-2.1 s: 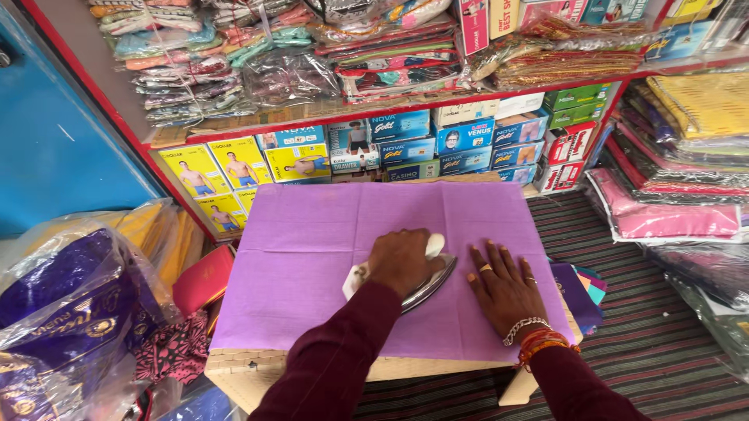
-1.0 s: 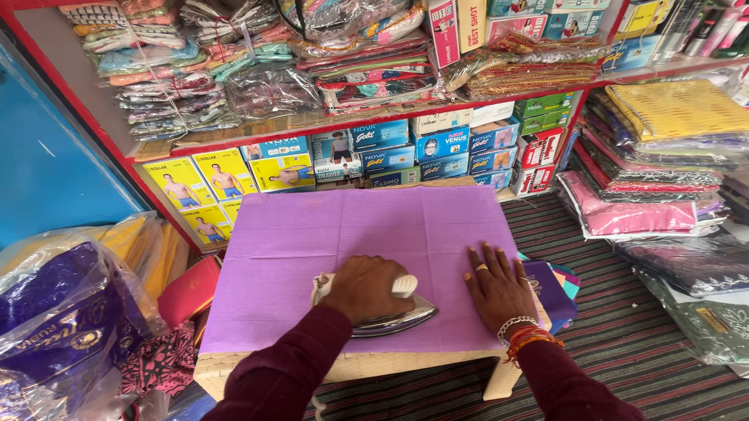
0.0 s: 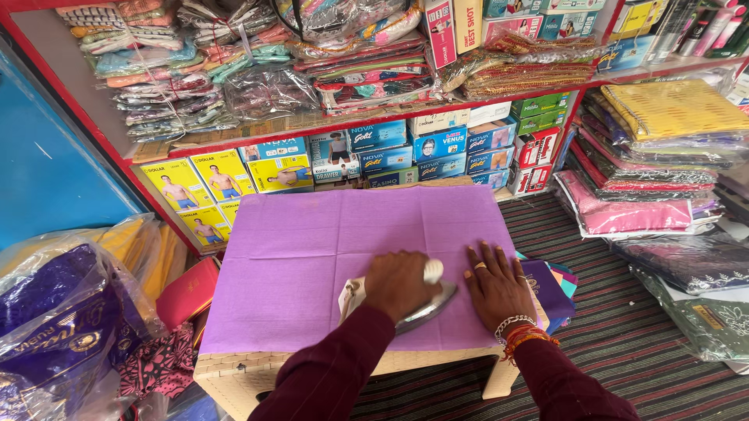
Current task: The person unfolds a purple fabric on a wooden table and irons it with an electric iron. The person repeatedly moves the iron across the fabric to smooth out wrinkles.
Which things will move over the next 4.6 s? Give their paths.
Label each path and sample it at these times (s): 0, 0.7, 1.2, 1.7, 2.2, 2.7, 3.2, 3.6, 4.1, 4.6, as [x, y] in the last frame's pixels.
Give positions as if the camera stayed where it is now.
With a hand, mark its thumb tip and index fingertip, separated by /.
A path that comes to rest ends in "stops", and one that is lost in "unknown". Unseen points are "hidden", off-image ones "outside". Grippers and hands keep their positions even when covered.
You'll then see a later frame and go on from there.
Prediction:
electric iron with white handle: [403, 299] [394, 268] [368, 298] [338, 270] [329, 292] [318, 275] [330, 272] [334, 289] [359, 265] [368, 257]
left hand: [438, 288]/[424, 276] [430, 245]/[406, 241] [396, 272]/[375, 269] [360, 243]/[340, 242] [352, 265]/[329, 265] [339, 245]/[317, 244] [352, 247]/[332, 246] [359, 265]/[339, 262] [386, 240]/[366, 237] [395, 238]/[375, 232]
right hand: [468, 273]/[471, 244] [462, 277]/[470, 247] [436, 261]/[438, 233] [410, 271]/[424, 246] [407, 270]/[424, 243] [406, 271]/[423, 244] [405, 269]/[415, 241] [405, 271]/[415, 242] [412, 268]/[423, 242] [418, 264]/[426, 239]

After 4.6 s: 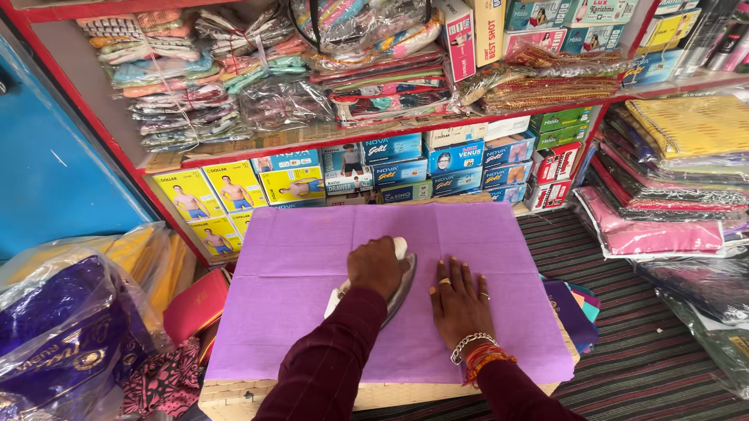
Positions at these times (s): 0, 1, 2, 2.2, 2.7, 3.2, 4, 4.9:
electric iron with white handle: [382, 280] [247, 307] [197, 302] [182, 295] [283, 316] [385, 334] [400, 286] [402, 285]
purple fabric: [387, 288] [377, 293] [352, 302] [348, 298] [370, 297] stops
left hand: [411, 261]/[390, 253] [263, 266]/[231, 278] [206, 261]/[173, 271] [187, 259]/[155, 270] [297, 279]/[274, 281] [411, 296]/[385, 296] [415, 255]/[395, 252] [415, 253]/[396, 252]
right hand: [434, 289]/[443, 262] [309, 347]/[310, 296] [234, 369]/[226, 352] [255, 363]/[254, 337] [406, 297]/[418, 263] [444, 285]/[449, 262] [442, 285]/[457, 259] [442, 282]/[454, 257]

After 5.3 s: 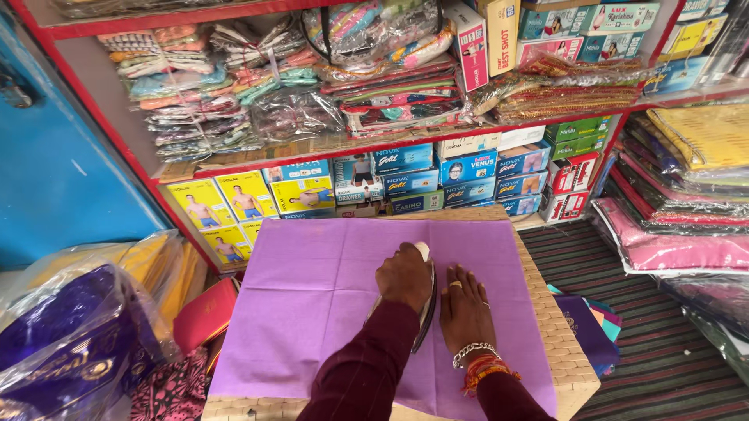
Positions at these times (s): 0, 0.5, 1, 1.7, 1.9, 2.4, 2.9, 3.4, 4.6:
electric iron with white handle: [413, 292] [404, 299] [366, 282] [355, 280] [360, 297] [380, 289] [395, 298] [394, 320] [340, 326]
left hand: [430, 261]/[408, 259] [420, 268]/[399, 264] [380, 251]/[360, 247] [369, 251]/[349, 250] [378, 263]/[358, 262] [398, 261]/[378, 255] [424, 268]/[403, 263] [435, 300]/[410, 282] [364, 285]/[339, 287]
right hand: [445, 289]/[450, 268] [444, 288]/[451, 266] [433, 294]/[443, 267] [433, 294]/[439, 266] [429, 293]/[436, 265] [433, 288]/[439, 264] [451, 291]/[445, 270] [472, 309]/[474, 287] [426, 347]/[422, 294]

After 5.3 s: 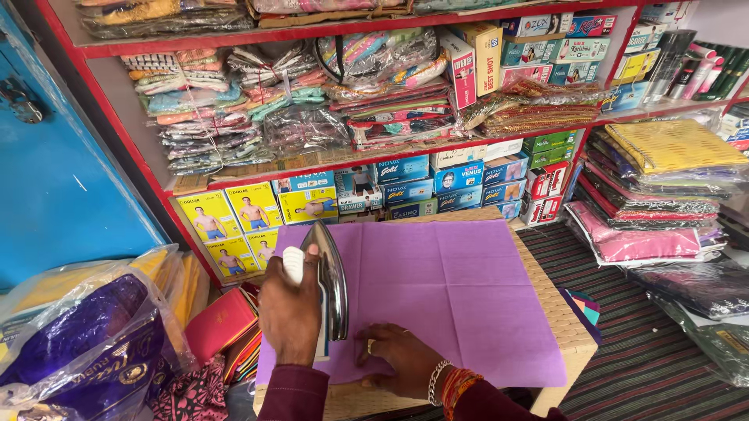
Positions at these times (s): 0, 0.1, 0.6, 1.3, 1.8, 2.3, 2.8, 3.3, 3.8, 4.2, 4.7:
electric iron with white handle: [316, 287] [311, 285] [300, 255] [394, 338] [416, 316] [416, 327] [430, 321] [452, 304] [472, 306] [485, 316] [447, 347]
purple fabric: [406, 301] [403, 299] [392, 297] stops
left hand: [315, 247]/[291, 266] [311, 247]/[289, 269] [306, 237]/[278, 256] [409, 299]/[385, 300] [432, 280]/[410, 282] [431, 293]/[409, 293] [445, 290]/[424, 286] [469, 275]/[448, 272] [490, 278]/[470, 274] [508, 288]/[487, 284] [483, 316]/[455, 311]
right hand: [371, 384]/[364, 364] [364, 370]/[364, 359] [334, 373]/[326, 338] [478, 316]/[480, 284] [494, 306]/[499, 281] [493, 305]/[497, 280] [497, 305]/[501, 281] [503, 304]/[507, 282] [521, 302]/[512, 283] [531, 303]/[519, 278] [510, 298]/[510, 281]

